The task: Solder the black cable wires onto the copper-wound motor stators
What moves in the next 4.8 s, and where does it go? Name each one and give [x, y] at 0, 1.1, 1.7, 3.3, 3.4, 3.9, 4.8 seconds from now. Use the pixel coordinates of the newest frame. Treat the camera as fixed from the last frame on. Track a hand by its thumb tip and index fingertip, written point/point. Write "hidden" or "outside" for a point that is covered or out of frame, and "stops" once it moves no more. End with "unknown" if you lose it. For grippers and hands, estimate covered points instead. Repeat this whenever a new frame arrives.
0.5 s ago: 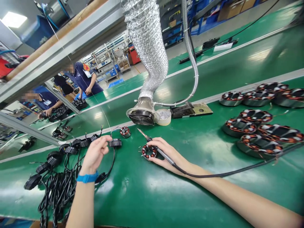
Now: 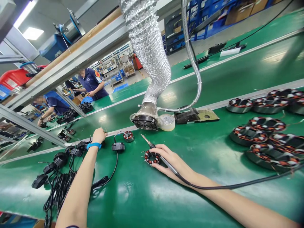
soldering iron: [162, 159] [170, 160] [153, 155] [148, 162] [152, 161] [175, 153] [174, 153]
copper-wound stator: [152, 157] [151, 157] [146, 155] hidden hidden [151, 156] [151, 156]
left hand: [107, 134]/[106, 135] [141, 157]/[142, 160] [138, 156]/[139, 157] [144, 164]/[141, 164] [143, 160]/[141, 162] [139, 152]/[140, 156] [140, 151]/[140, 156]
right hand: [154, 163]/[150, 152] [157, 158]/[155, 148] [142, 155]/[142, 146] [142, 159]/[139, 150] [144, 157]/[140, 149] [158, 148]/[154, 152] [159, 147]/[154, 150]

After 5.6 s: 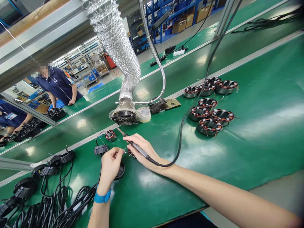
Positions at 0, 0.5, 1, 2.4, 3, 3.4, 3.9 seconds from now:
soldering iron: [138, 148] [132, 152] [135, 149] [153, 152] [155, 146] [156, 146] [141, 155]
right hand: [130, 145]/[123, 140] [127, 150]/[116, 144] [130, 152]/[120, 143] [137, 148]/[135, 155] [140, 144]/[137, 150] [140, 143]/[137, 149] [130, 149]/[122, 145]

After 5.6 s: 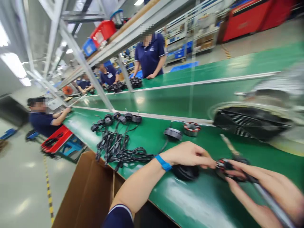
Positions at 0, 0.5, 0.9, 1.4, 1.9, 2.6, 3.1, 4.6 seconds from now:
soldering iron: [259, 189] [273, 188] [272, 188] [266, 188] [292, 196] outside outside outside
copper-wound stator: [227, 170] [238, 167] [240, 168] [236, 168] [247, 169] [243, 168] stops
black cable with round cap: [185, 170] [194, 169] [196, 169] stops
left hand: [214, 165]/[210, 168] [225, 163]/[215, 168] [230, 163]/[216, 167] [233, 166]/[218, 170] [234, 167]/[215, 170] [231, 165]/[215, 169] [231, 164]/[215, 169] [229, 164]/[213, 168]
right hand: [223, 172]/[221, 158] [245, 173]/[243, 160] [243, 172]/[242, 160] [239, 178]/[248, 160] [255, 177]/[266, 164] outside/[281, 202] outside/[293, 203] outside/[295, 199]

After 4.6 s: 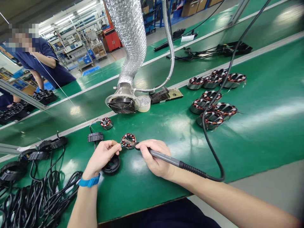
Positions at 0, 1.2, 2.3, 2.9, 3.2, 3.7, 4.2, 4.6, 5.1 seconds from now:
soldering iron: [161, 156] [136, 144] [135, 143] [135, 144] [135, 143] [134, 144] [134, 145] [133, 146] [142, 146]
black cable with round cap: [111, 165] [111, 164] [112, 160] [112, 163] [113, 164] [113, 164] [115, 164] [112, 155] [112, 151]
left hand: [123, 144]/[120, 152] [120, 143]/[118, 150] [120, 146]/[114, 150] [122, 143]/[116, 148] [123, 143]/[116, 146] [122, 141]/[117, 147] [126, 138]/[120, 143] [121, 136]/[117, 139] [112, 134]/[109, 135]
right hand: [142, 145]/[137, 150] [129, 147]/[123, 136] [130, 147]/[125, 134] [129, 147]/[125, 134] [129, 147]/[124, 134] [129, 148]/[125, 134] [130, 149]/[125, 135] [127, 152]/[124, 136] [138, 151]/[133, 140]

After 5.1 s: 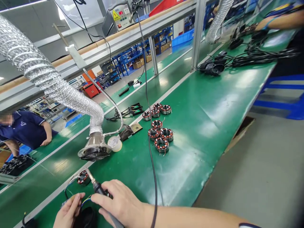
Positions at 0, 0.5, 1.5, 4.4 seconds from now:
soldering iron: [105, 199] [164, 161] [163, 155] hidden
copper-wound stator: [103, 195] [106, 193] [90, 185] hidden
copper-wound stator: [161, 145] [161, 144] [166, 152] hidden
left hand: [82, 194]/[84, 194] [105, 194]/[104, 189] [91, 185]/[90, 176] outside
right hand: [101, 208]/[93, 198] [158, 156]/[150, 149] [156, 152]/[152, 144] unknown

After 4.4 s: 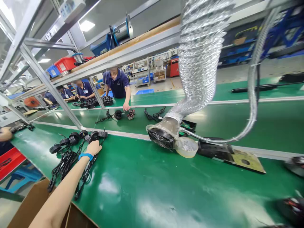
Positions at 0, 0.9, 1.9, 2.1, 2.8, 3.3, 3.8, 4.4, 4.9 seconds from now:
soldering iron: hidden [183, 196] [171, 179] [164, 173] [153, 159] [149, 154] stops
copper-wound stator: hidden [184, 186] [161, 168] [157, 165] [147, 155] [143, 151] stops
black cable with round cap: [102, 135] [132, 161] [133, 172] [130, 176] [132, 171] stops
black cable with round cap: [94, 136] [126, 197] stops
left hand: [102, 146]/[100, 145] [113, 159]/[120, 158] [141, 163]/[138, 169] [141, 174]/[139, 176] [141, 163]/[139, 161] [138, 152]/[137, 158] [138, 147]/[138, 149] [137, 150]/[133, 153] [139, 144]/[138, 150]

